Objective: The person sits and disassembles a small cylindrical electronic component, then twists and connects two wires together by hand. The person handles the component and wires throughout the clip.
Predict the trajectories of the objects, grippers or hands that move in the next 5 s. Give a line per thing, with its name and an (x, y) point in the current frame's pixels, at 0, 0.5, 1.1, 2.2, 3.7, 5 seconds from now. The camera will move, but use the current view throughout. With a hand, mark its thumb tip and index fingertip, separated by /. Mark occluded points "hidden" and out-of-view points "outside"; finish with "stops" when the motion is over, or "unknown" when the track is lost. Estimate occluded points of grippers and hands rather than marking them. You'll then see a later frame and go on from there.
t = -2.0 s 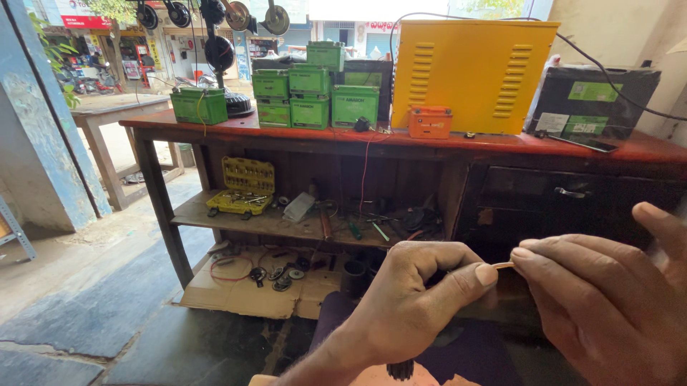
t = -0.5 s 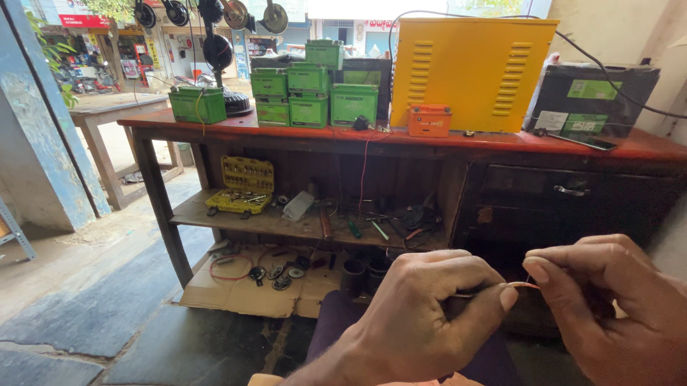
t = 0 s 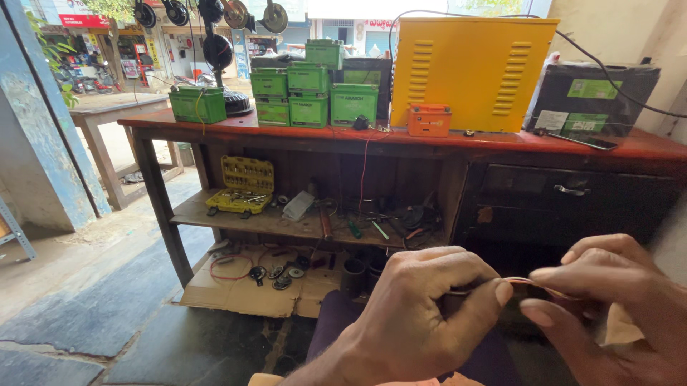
black cylindrical socket with coloured wires: (517, 281) (507, 276) (515, 283) (525, 287) (484, 333) (480, 340)
left hand: (509, 292)/(500, 296) (508, 286)/(500, 286) (506, 289)/(501, 288) (519, 303)/(510, 292) (513, 294)/(527, 290) (510, 317)/(521, 313)
right hand: (528, 300)/(540, 272) (525, 280)/(530, 269) (527, 290)/(512, 275) (537, 285)/(534, 278) (528, 297)/(524, 275) (528, 317)/(525, 288)

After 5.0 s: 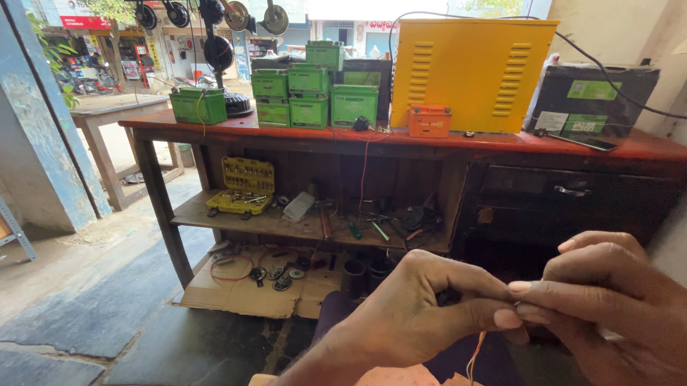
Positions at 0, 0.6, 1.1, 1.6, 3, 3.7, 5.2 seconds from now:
black cylindrical socket with coloured wires: (480, 341) (506, 313) (500, 298) (482, 339) (441, 368) (530, 285) (495, 351)
left hand: (510, 318)/(521, 314) (509, 324)/(497, 316) (518, 316)/(484, 298) (509, 313)/(508, 300) (509, 308)/(498, 293) (514, 312)/(503, 285) (527, 315)/(530, 299)
right hand: (529, 318)/(525, 289) (517, 324)/(520, 297) (519, 302)/(514, 282) (519, 303)/(518, 287) (522, 302)/(518, 288) (561, 284)/(555, 273) (552, 327)/(546, 304)

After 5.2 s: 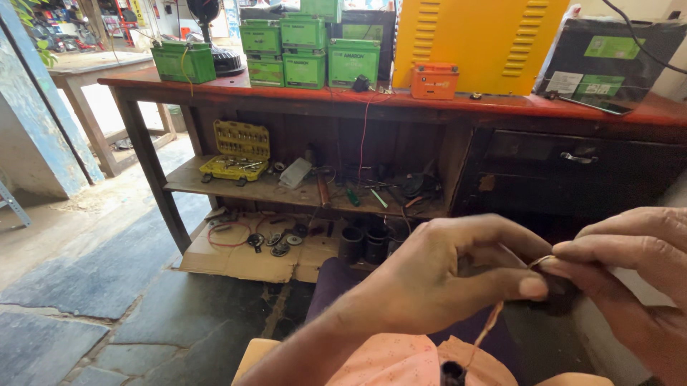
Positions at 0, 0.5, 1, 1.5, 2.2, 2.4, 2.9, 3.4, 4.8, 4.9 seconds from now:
black cylindrical socket with coloured wires: (493, 316) (535, 278) (503, 314) (533, 282) (471, 283) (514, 273) (575, 280) (525, 232) (535, 324) (544, 321)
round black rubber grommet: hidden hidden hidden hidden hidden hidden (447, 188) (484, 218) (506, 243) (513, 237)
left hand: (529, 283)/(532, 267) (525, 287)/(519, 278) (538, 295)/(544, 278) (528, 301)/(501, 285) (505, 226)/(475, 222) (459, 192)/(468, 184) (466, 191)/(475, 162) (501, 251)/(505, 193) (519, 275)/(515, 216) (514, 261)/(519, 215)
right hand: (550, 294)/(546, 272) (548, 299)/(555, 281) (554, 295)/(554, 278) (550, 290)/(556, 273) (477, 251)/(476, 237) (514, 219)/(509, 206) (572, 212)/(563, 191) (550, 248)/(549, 229) (525, 259)/(526, 238) (529, 256)/(531, 236)

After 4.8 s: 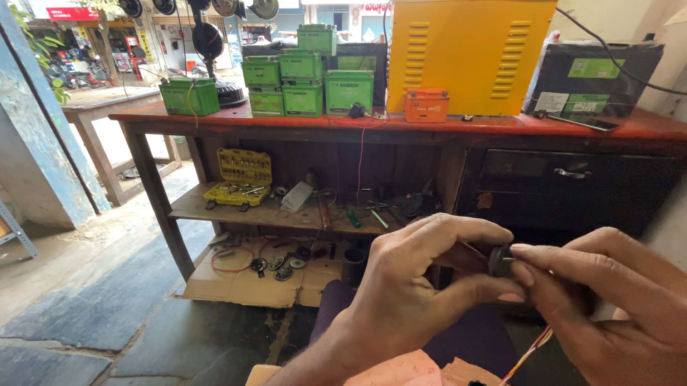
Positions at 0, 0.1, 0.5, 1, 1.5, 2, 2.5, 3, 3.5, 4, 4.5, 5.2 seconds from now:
black cylindrical socket with coloured wires: (539, 342) (548, 339) (553, 337) (499, 326) (477, 297) (488, 321) (475, 315) (448, 289) (433, 289) (471, 239) (500, 323) (520, 285)
round black rubber grommet: (500, 261) (506, 255) (506, 254) (496, 248) (478, 231) (490, 278) (478, 290) (449, 324) (438, 329) (484, 272) (492, 291) (468, 243)
left hand: (515, 292)/(507, 233) (508, 278)/(509, 233) (486, 260)/(509, 230) (480, 246)/(491, 210) (465, 227)/(468, 202) (480, 244)/(484, 217) (462, 226)/(466, 202) (426, 207)/(422, 195) (406, 196)/(405, 185) (418, 233)/(438, 170) (481, 290)/(499, 246) (465, 269)/(487, 219)
right hand: (524, 276)/(523, 254) (528, 273)/(528, 252) (523, 270)/(524, 253) (485, 292)/(499, 250) (486, 319)/(488, 254) (500, 289)/(486, 259) (497, 293)/(474, 284) (459, 342)/(444, 315) (455, 374)/(427, 330) (484, 296)/(473, 258) (500, 290)/(500, 220) (550, 263)/(543, 249)

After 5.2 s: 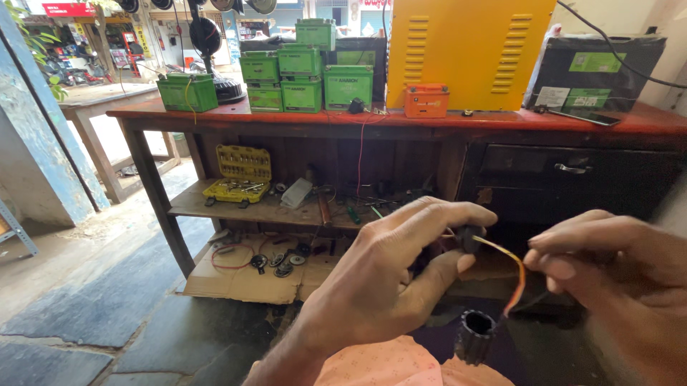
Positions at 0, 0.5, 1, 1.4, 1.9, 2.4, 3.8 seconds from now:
black cylindrical socket with coloured wires: (520, 281) (538, 263) (541, 258) (499, 311) (513, 314) (520, 319) (510, 293)
round black rubber grommet: (468, 239) (426, 232) (432, 240) (437, 246) (443, 287) (452, 292) (418, 268)
left hand: (465, 265)/(487, 215) (418, 260)/(441, 232) (399, 218)/(411, 231) (471, 239)/(481, 226) (497, 277)/(496, 256) (508, 290)/(508, 250) (473, 247)/(475, 243)
right hand: (550, 259)/(543, 244) (582, 249)/(573, 227) (640, 252)/(626, 243) (562, 262)/(563, 227) (535, 257)/(531, 215) (534, 262)/(524, 233) (520, 256)/(515, 259)

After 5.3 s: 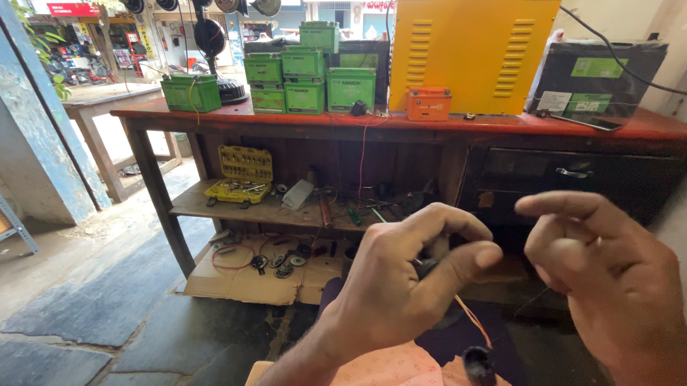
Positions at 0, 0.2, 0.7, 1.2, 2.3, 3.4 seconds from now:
black cylindrical socket with coloured wires: (474, 320) (514, 345) (543, 361) (515, 310) (532, 317) (531, 306)
round black rubber grommet: (426, 268) (432, 269) (448, 272) (462, 274) hidden (482, 245)
left hand: (491, 255)/(480, 241) (541, 312)/(521, 276) (534, 333)/(529, 331) (502, 271)/(495, 274) (475, 242)/(501, 260) (483, 269)/(493, 230)
right hand: (557, 240)/(530, 214) (664, 215)/(547, 201) (674, 222)/(546, 212) (662, 204)/(608, 173) (592, 232)/(595, 228) (541, 273)/(552, 259)

